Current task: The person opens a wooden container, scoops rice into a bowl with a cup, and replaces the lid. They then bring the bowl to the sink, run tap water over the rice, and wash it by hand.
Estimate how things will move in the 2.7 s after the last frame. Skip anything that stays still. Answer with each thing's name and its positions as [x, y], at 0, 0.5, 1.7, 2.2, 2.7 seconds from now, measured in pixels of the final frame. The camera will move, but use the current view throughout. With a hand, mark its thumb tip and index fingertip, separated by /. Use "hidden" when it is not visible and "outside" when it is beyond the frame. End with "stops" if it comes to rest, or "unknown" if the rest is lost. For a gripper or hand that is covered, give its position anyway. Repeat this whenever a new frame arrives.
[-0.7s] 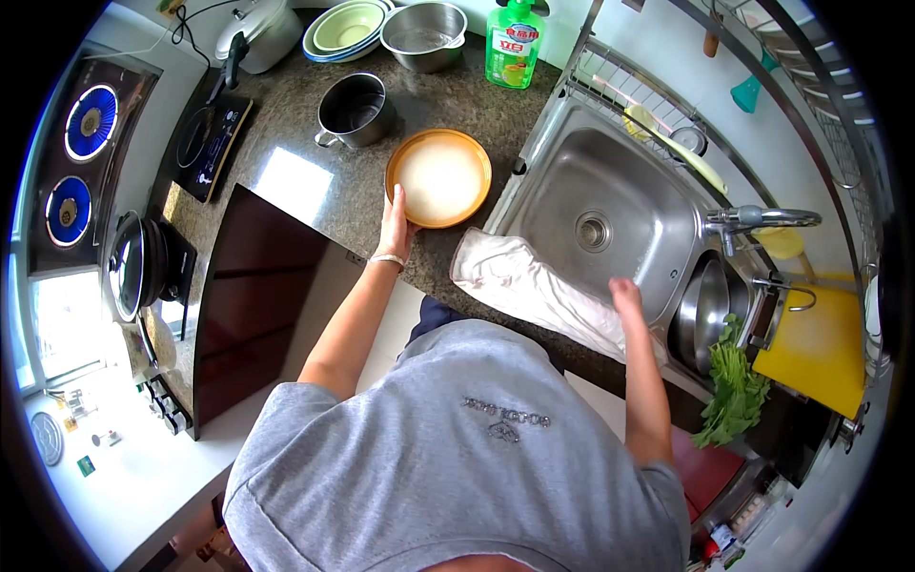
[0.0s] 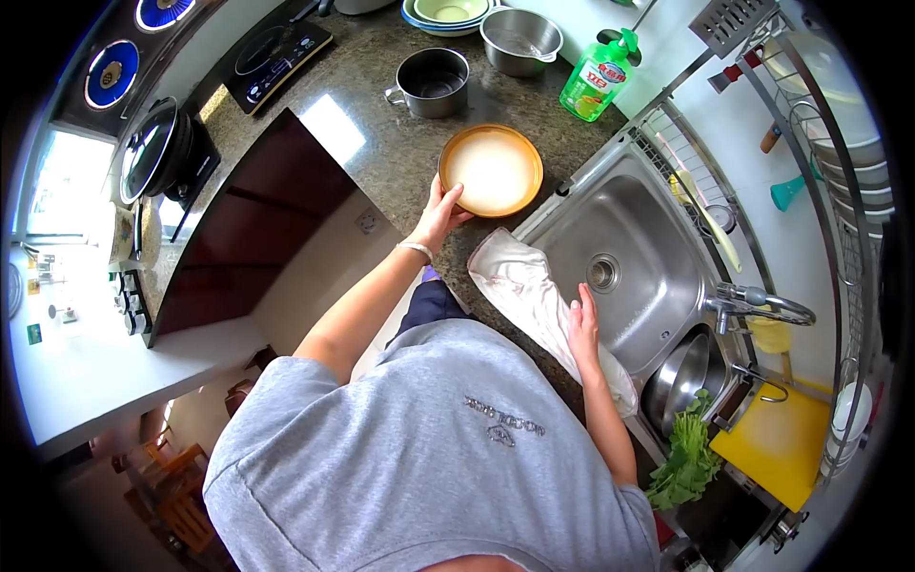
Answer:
orange bowl of rice: [490, 170] [495, 170] [665, 275] [670, 280] [659, 275]
left hand: [459, 182]/[453, 169] [459, 172]/[459, 164] [653, 248]/[651, 237] [660, 253]/[655, 245] [644, 247]/[640, 241]
right hand: [574, 304]/[581, 285] [595, 318]/[601, 306] [745, 327]/[736, 333] [741, 337]/[730, 333] [732, 328]/[750, 335]

